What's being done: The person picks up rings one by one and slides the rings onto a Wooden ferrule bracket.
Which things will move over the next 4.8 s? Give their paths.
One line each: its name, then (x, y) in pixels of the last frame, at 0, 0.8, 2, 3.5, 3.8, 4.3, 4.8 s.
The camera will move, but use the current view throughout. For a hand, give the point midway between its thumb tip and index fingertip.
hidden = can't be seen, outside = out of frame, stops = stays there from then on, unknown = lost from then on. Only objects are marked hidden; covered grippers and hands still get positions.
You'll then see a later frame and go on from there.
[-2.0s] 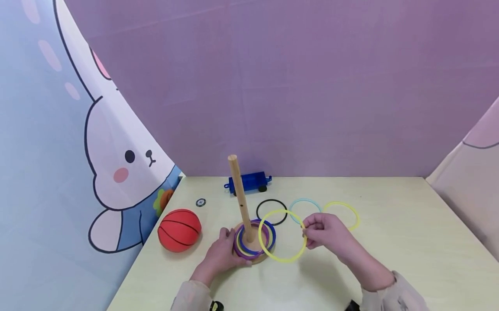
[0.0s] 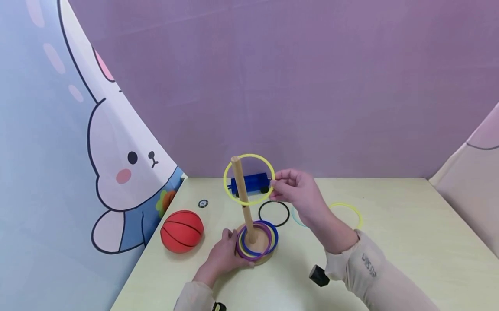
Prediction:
yellow plastic ring: (249, 180) (255, 211) (257, 240) stops
yellow plastic ring: (345, 218) (345, 218) (345, 218) (344, 217) (345, 218) (346, 223) (346, 239)
right hand: (270, 182) (274, 213) (280, 233) (351, 226) (356, 225) (365, 230) (364, 242)

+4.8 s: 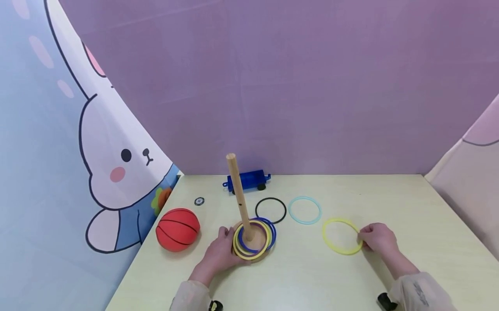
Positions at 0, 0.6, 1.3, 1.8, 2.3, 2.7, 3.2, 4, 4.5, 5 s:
yellow plastic ring: (342, 236) (326, 241) (297, 237) (279, 235) (265, 229) (260, 221) (256, 212) (244, 179) (243, 170) (244, 177)
right hand: (360, 238) (344, 237) (314, 230) (296, 225) (284, 218) (280, 211) (276, 201) (268, 172) (265, 166) (265, 171)

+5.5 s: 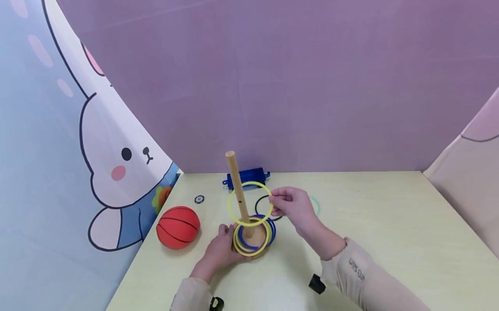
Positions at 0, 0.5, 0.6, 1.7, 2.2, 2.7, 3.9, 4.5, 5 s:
yellow plastic ring: (251, 204) (252, 234) (253, 234) (252, 240) stops
light blue plastic ring: (306, 207) (306, 207) (306, 207) (306, 207) (305, 208) (305, 208) (314, 235) (315, 237) (300, 233)
right hand: (268, 198) (266, 224) (266, 225) (302, 217) (318, 215) (317, 217) (331, 235) (331, 232) (318, 226)

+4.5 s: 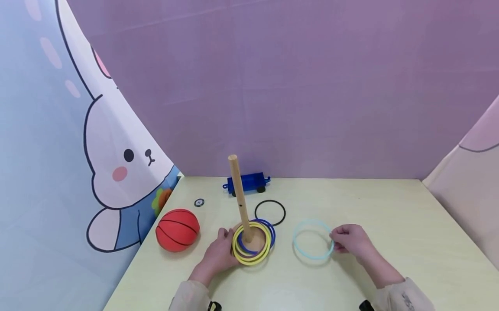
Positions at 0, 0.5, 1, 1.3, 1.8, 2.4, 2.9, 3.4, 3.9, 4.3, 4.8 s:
light blue plastic ring: (314, 240) (301, 236) (281, 232) (269, 227) (261, 216) (247, 197) (245, 174) (246, 176) (253, 206) (254, 224) (255, 235)
right hand: (330, 237) (317, 231) (298, 224) (288, 218) (281, 208) (270, 190) (268, 170) (267, 173) (271, 202) (269, 219) (270, 224)

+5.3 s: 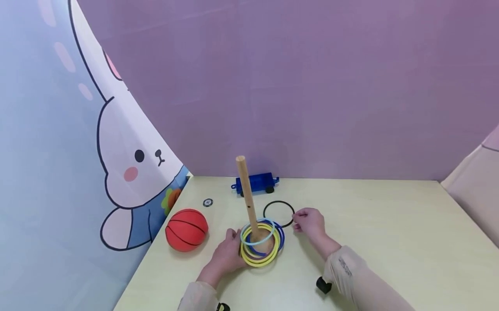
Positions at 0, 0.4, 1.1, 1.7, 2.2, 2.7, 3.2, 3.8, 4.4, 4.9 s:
black plastic ring: (279, 214) (279, 214) (290, 222) (301, 232) (308, 234) (304, 242) (286, 224) (266, 190) (258, 174) (262, 208)
right hand: (292, 217) (294, 218) (305, 224) (316, 231) (323, 232) (321, 235) (305, 214) (287, 180) (278, 168) (278, 201)

